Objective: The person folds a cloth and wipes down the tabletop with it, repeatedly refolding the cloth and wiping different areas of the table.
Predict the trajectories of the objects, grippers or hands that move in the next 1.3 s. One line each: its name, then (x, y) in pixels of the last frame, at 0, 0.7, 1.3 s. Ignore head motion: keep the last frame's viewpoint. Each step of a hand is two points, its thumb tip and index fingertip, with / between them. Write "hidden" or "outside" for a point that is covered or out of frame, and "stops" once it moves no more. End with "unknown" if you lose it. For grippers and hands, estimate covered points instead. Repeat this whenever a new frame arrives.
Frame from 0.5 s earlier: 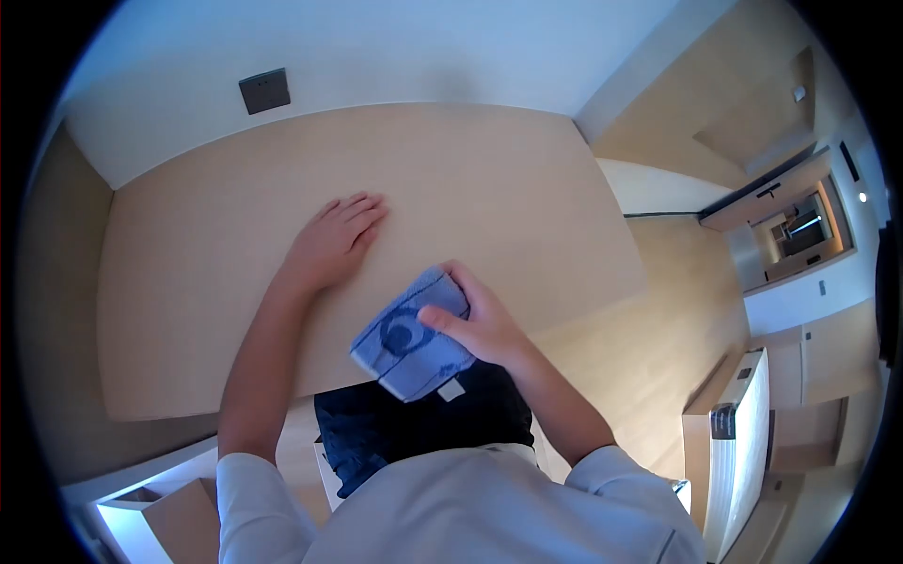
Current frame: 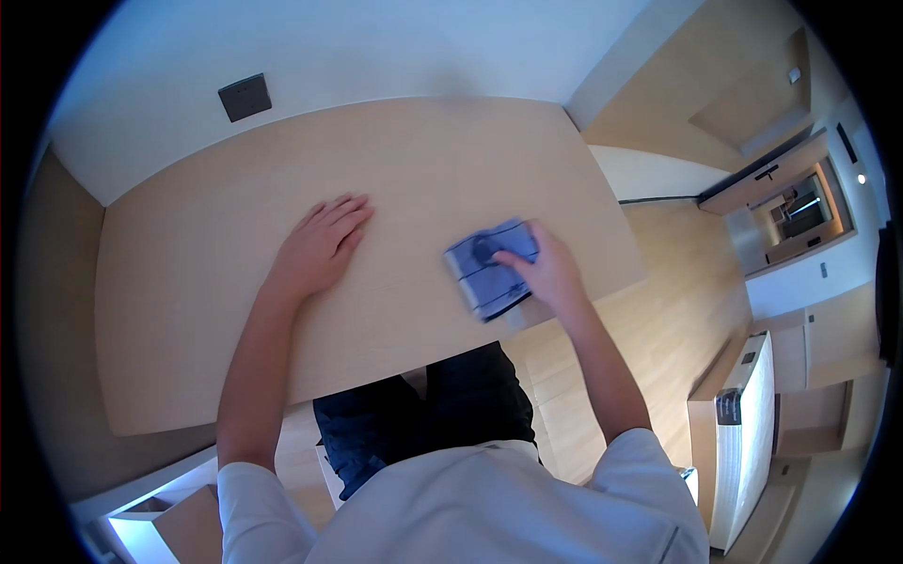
folded blue patterned cloth: (492, 268) (614, 217) (370, 351)
left hand: (356, 232)/(366, 209) (346, 226)/(353, 205) (327, 195)/(337, 187)
right hand: (495, 254)/(519, 224) (619, 209)/(636, 209) (375, 398)/(365, 362)

